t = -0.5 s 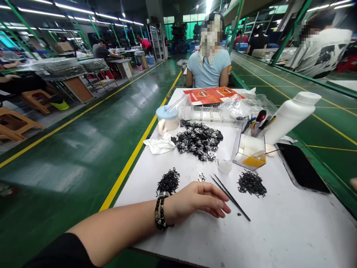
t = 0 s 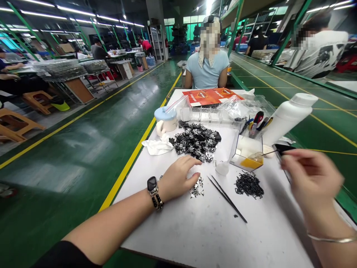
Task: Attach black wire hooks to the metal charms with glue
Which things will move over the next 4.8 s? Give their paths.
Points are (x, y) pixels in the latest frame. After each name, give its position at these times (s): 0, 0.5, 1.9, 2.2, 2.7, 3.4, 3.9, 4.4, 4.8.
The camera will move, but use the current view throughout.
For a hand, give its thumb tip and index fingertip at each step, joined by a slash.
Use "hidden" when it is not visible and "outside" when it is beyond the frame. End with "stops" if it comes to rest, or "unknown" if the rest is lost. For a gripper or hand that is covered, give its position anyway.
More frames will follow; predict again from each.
black and silver metal charm: hidden hidden (216, 201) (218, 204) (217, 204) (218, 205) (218, 205) (220, 209) (225, 230)
small translucent glue bottle: (222, 167) (222, 167) (264, 198) (257, 196) (254, 196) (255, 195) (254, 195) (244, 169) (220, 161)
left hand: (200, 174)/(204, 167) (199, 169)/(205, 164) (220, 210)/(220, 196) (223, 214)/(219, 200) (222, 214)/(219, 201) (222, 214)/(220, 201) (222, 213)/(219, 200) (224, 220)/(222, 204) (226, 248)/(230, 228)

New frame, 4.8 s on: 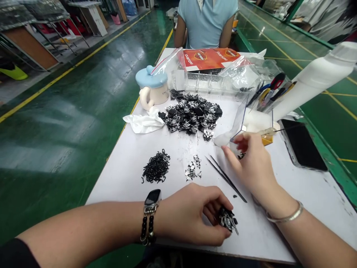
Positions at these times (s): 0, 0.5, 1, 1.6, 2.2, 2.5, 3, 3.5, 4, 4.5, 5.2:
black and silver metal charm: (227, 219) (228, 227) (220, 189) (222, 193) (218, 184) stops
small black wire hook: hidden hidden (232, 169) (224, 172) (224, 180) (221, 180) (222, 180) hidden hidden hidden hidden
left hand: (229, 241)/(233, 216) (229, 249)/(235, 224) (223, 206)/(224, 181) (223, 209)/(226, 184) (216, 194)/(226, 172) (217, 193)/(219, 173) (217, 195)/(219, 176) (216, 194)/(219, 177) (216, 194)/(220, 178) (215, 192)/(222, 177) (218, 194)/(223, 179)
right hand: (223, 148)/(234, 142) (208, 168)/(207, 171) (234, 165)/(235, 170) (227, 176)/(224, 170) (227, 188)/(226, 183) (224, 187)/(223, 183) (226, 183)/(224, 182) (228, 184)/(226, 185) (228, 186)/(228, 190) (227, 187)/(229, 192) (230, 188)/(232, 197)

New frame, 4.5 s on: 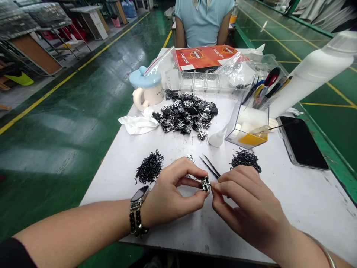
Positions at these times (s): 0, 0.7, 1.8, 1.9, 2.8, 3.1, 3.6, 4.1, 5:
black and silver metal charm: (206, 185) (207, 185) (205, 182) (206, 183) (209, 188) (208, 190) (208, 192) (208, 194) (208, 191)
left hand: (203, 193)/(210, 178) (207, 195)/(212, 180) (211, 200)/(202, 176) (210, 198)/(203, 176) (209, 208)/(207, 181) (208, 209)/(211, 182) (209, 211)/(210, 184) (209, 208)/(210, 185) (208, 207)/(210, 182)
right hand: (216, 188)/(217, 194) (219, 190)/(220, 199) (215, 186)/(214, 188) (217, 187)/(217, 193) (215, 187)/(213, 190) (214, 192)/(215, 193) (214, 194)/(214, 194) (215, 196)/(215, 196) (215, 192)/(213, 193)

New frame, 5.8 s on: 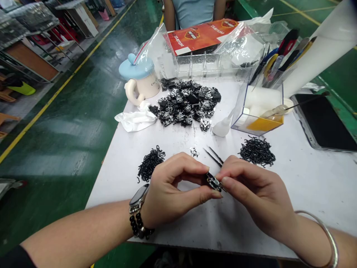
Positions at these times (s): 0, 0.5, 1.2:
black and silver metal charm: (214, 182) (212, 176) (205, 163)
left hand: (216, 198)/(212, 173) (215, 191)/(219, 165) (204, 171)/(208, 157)
right hand: (223, 180)/(220, 184) (234, 192)/(221, 182) (218, 187)/(210, 173)

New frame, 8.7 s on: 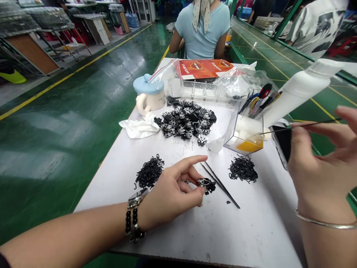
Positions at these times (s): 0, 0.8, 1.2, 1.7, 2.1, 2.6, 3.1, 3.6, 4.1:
black and silver metal charm: (206, 185) (211, 190) (212, 193) (212, 196) (211, 194) (215, 186) (211, 185) (227, 260) (227, 255)
left hand: (202, 191)/(207, 160) (212, 192)/(210, 162) (213, 191)/(215, 168) (214, 194)/(212, 170) (214, 193)/(216, 176) (211, 192)/(218, 167) (212, 187)/(209, 173) outside/(246, 265) outside/(241, 256)

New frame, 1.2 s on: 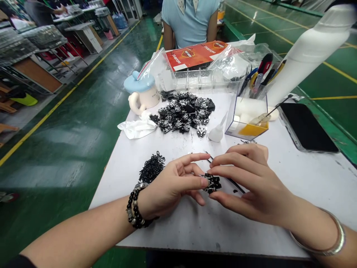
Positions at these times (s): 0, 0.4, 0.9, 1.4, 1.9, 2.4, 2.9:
black and silver metal charm: (211, 183) (211, 187) (210, 185) (213, 176) (207, 175) (232, 251) (231, 246)
left hand: (211, 182)/(213, 157) (213, 185)/(211, 160) (213, 183)/(214, 166) (206, 183)/(215, 156) (207, 177)/(204, 163) outside/(252, 255) outside/(246, 246)
right hand: (213, 189)/(213, 176) (213, 193)/(213, 179) (211, 193)/(210, 176) (219, 182)/(212, 166) (221, 178)/(211, 161) (182, 167)/(178, 168) (165, 159)/(165, 162)

